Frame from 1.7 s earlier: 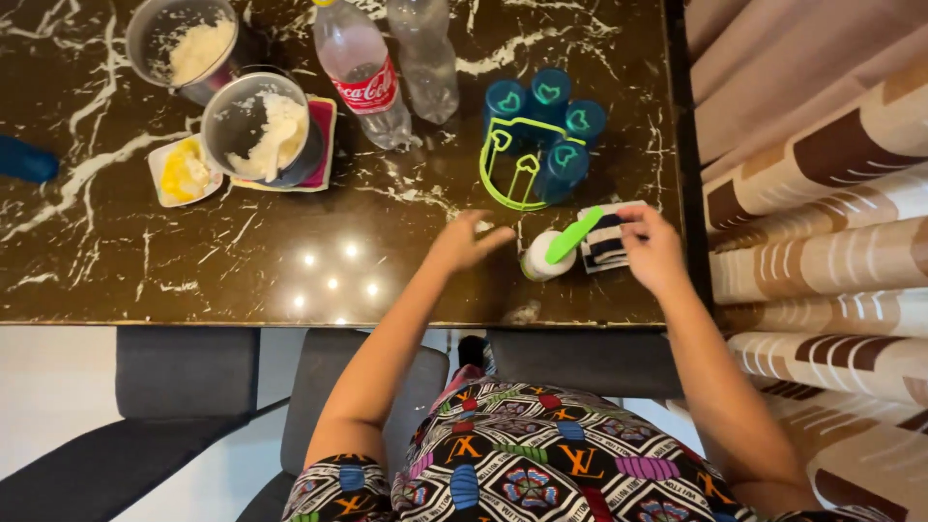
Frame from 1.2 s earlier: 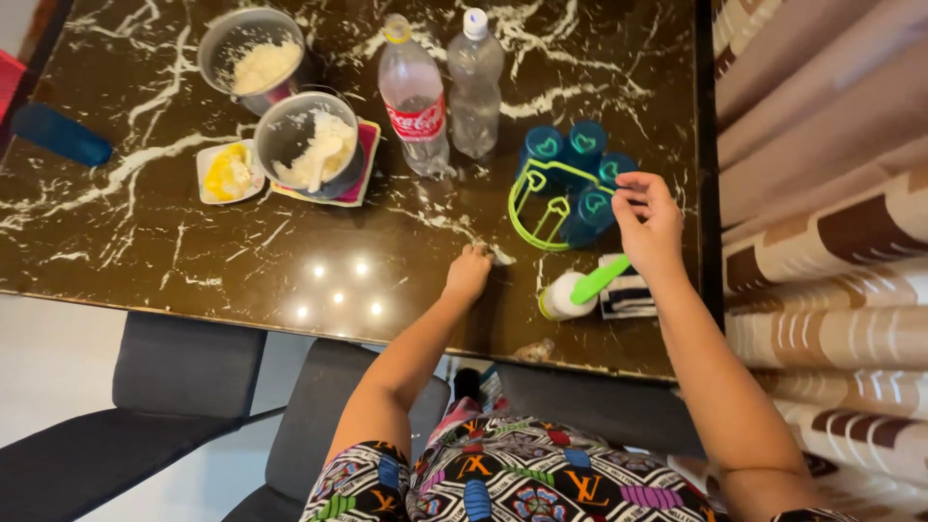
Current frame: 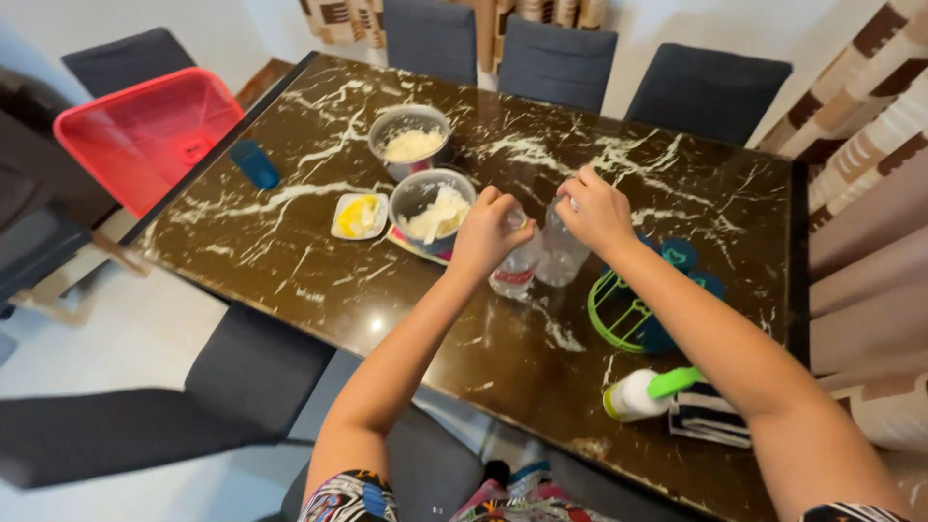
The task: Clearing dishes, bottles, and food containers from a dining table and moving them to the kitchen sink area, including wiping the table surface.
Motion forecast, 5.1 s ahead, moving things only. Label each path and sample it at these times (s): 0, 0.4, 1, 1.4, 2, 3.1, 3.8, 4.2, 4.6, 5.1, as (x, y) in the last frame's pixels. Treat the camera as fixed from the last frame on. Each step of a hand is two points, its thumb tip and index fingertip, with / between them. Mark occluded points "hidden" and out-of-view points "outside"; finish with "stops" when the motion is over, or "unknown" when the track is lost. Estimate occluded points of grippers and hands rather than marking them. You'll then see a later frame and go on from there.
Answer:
Coca-Cola bottle with red label: (515, 258) (444, 456) outside outside outside hidden hidden hidden outside (71, 162)
clear plastic bottle with white cap: (563, 244) (510, 399) outside outside outside outside outside (4, 306) (44, 278) (83, 254)
left hand: (533, 227)/(515, 216) (467, 414)/(439, 404) outside unknown
right hand: (565, 196)/(565, 198) (465, 376)/(459, 372) outside outside outside outside outside outside outside (31, 143)/(44, 141)

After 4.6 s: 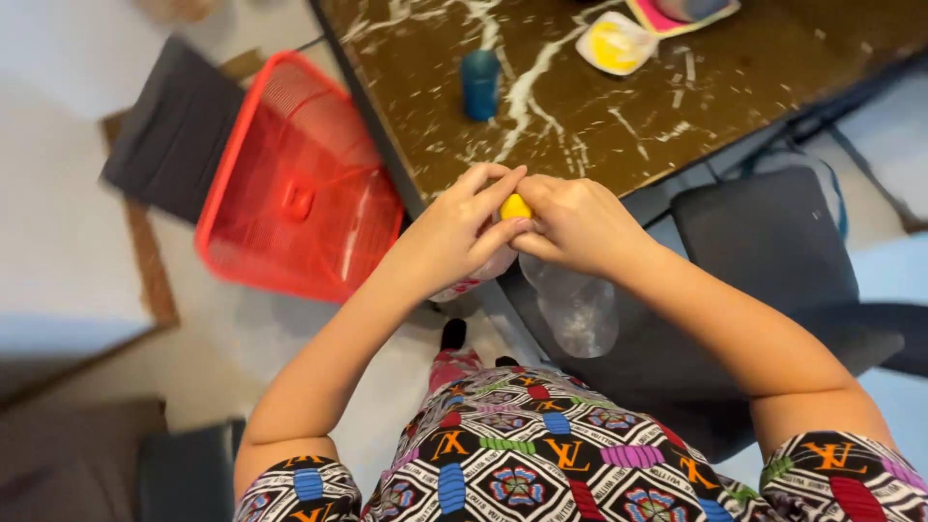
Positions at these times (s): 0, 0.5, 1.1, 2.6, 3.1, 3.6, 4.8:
yellow bottle cap: (516, 209) (487, 139) (512, 128) outside outside outside outside
Coca-Cola bottle with red label: (473, 276) (462, 162) (473, 132) outside outside outside outside
clear plastic bottle with white cap: (574, 302) (526, 231) (515, 224) outside outside outside outside
blue plastic cup: (480, 84) (480, 84) (490, 85) (725, 511) outside outside outside
left hand: (525, 221)/(526, 166) (491, 153)/(504, 105) (496, 87)/(483, 23) outside outside outside outside
right hand: (509, 232)/(534, 209) (478, 159)/(498, 136) (493, 140)/(519, 119) outside outside outside outside

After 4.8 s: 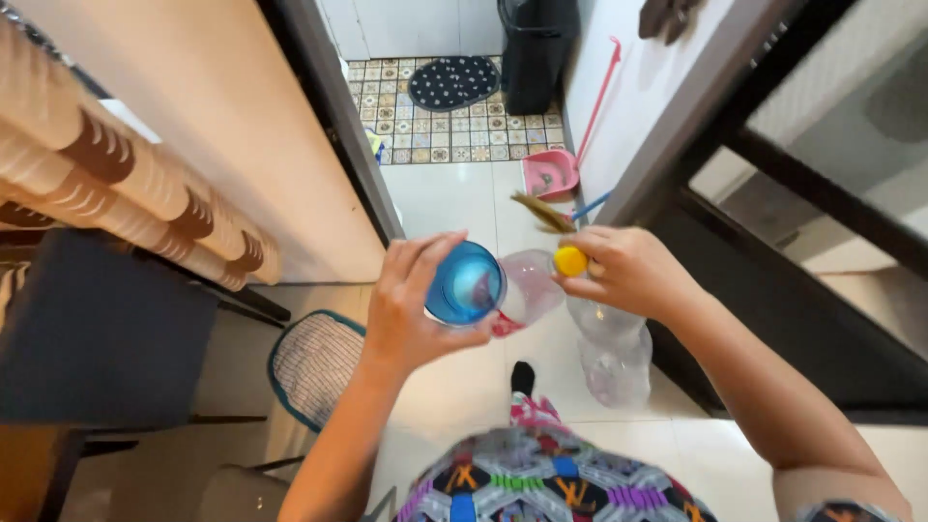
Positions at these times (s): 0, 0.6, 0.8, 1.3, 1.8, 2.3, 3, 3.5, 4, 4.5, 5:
yellow bottle cap: (570, 261) (500, 3) outside outside outside outside outside outside outside outside outside
Coca-Cola bottle with red label: (525, 290) (476, 44) outside outside outside outside outside outside outside outside outside
clear plastic bottle with white cap: (610, 345) (543, 12) outside outside outside outside outside outside outside outside outside
blue plastic cup: (464, 283) (430, 7) outside outside outside outside outside outside stops
left hand: (499, 311)/(461, 236) (452, 39)/outside outside outside outside outside outside outside outside outside outside
right hand: (559, 281)/(558, 246) (499, 33)/(497, 11) outside outside outside outside outside outside outside outside outside

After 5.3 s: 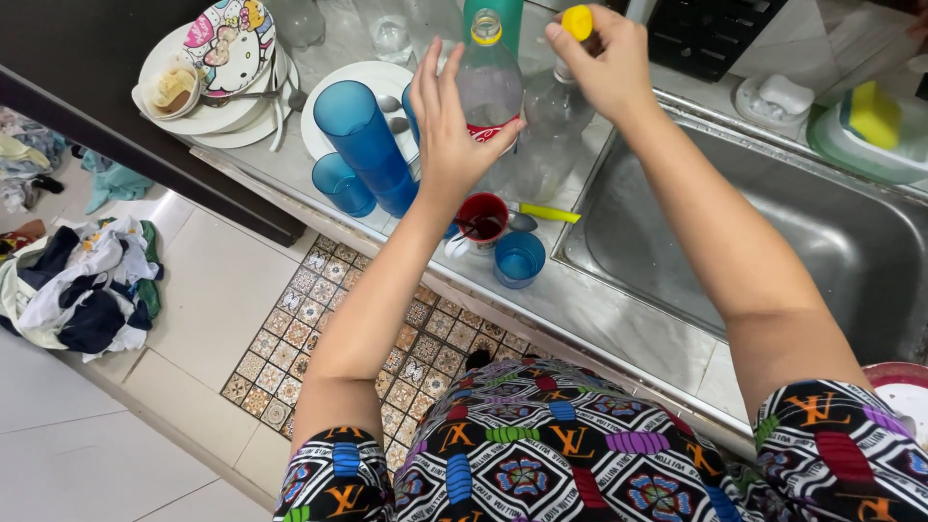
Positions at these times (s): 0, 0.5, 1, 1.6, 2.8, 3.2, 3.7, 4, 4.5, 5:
yellow bottle cap: (577, 22) (491, 3) (490, 11) (501, 14) (501, 3) (501, 3) hidden hidden hidden hidden
Coca-Cola bottle with red label: (489, 90) (495, 108) (499, 107) (505, 113) (503, 98) (503, 98) (503, 98) hidden hidden hidden
left hand: (523, 115)/(463, 49) (502, 70)/(459, 14) (506, 76)/(480, 32) (506, 49)/(491, 14) (509, 44)/outside (465, 264)/(427, 219) outside outside outside outside
right hand: (551, 29)/(557, 37) (470, 27)/(504, 23) (488, 37)/(512, 35) (489, 36)/(500, 22) outside (511, 191)/(495, 162) (422, 487)/(389, 476) outside outside outside

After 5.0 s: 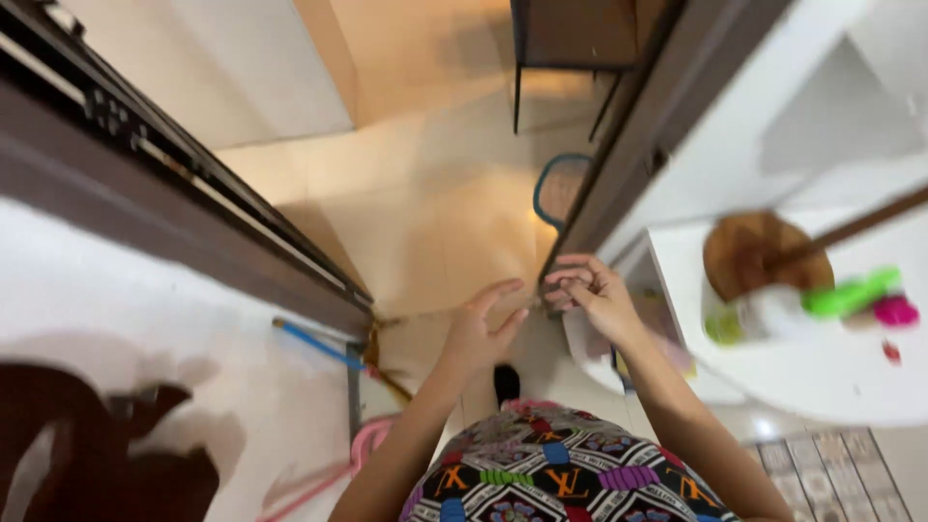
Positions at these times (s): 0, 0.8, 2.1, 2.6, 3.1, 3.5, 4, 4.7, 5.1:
black and white striped cloth: hidden hidden (869, 12) (869, 12) (871, 31) outside outside outside outside
left hand: (524, 311)/(522, 281) (437, 2)/outside outside outside outside outside outside outside outside
right hand: (564, 285)/(558, 261) (481, 13)/(483, 0) outside outside (854, 38)/(875, 31) outside outside outside outside

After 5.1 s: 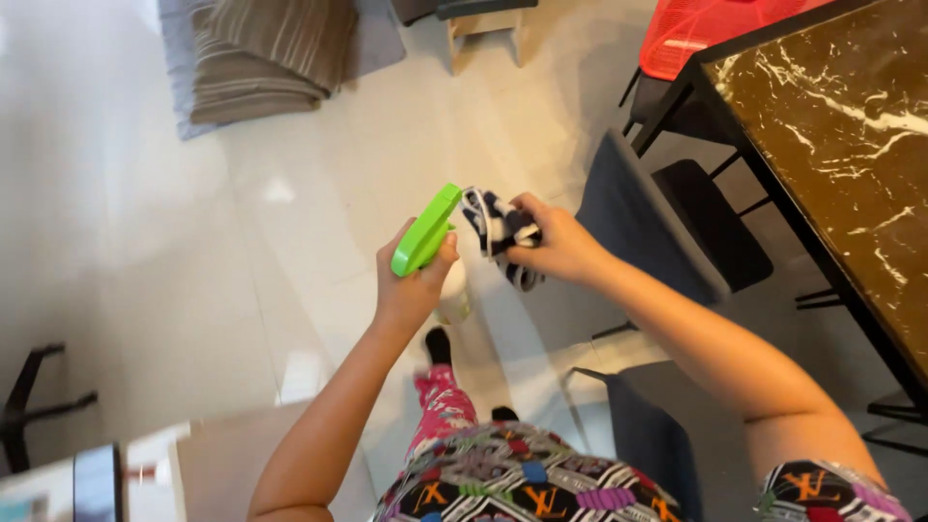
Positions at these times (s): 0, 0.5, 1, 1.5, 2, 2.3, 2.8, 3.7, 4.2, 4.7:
white spray bottle with green trigger: (435, 249) (440, 56) outside outside outside outside outside outside outside outside
black and white striped cloth: (502, 232) (496, 61) outside outside outside outside outside outside outside outside
left hand: (456, 236)/(446, 251) (451, 38)/(440, 44) outside outside outside outside outside outside outside outside
right hand: (507, 257)/(509, 214) (491, 74)/(504, 50) outside outside outside outside outside outside outside outside

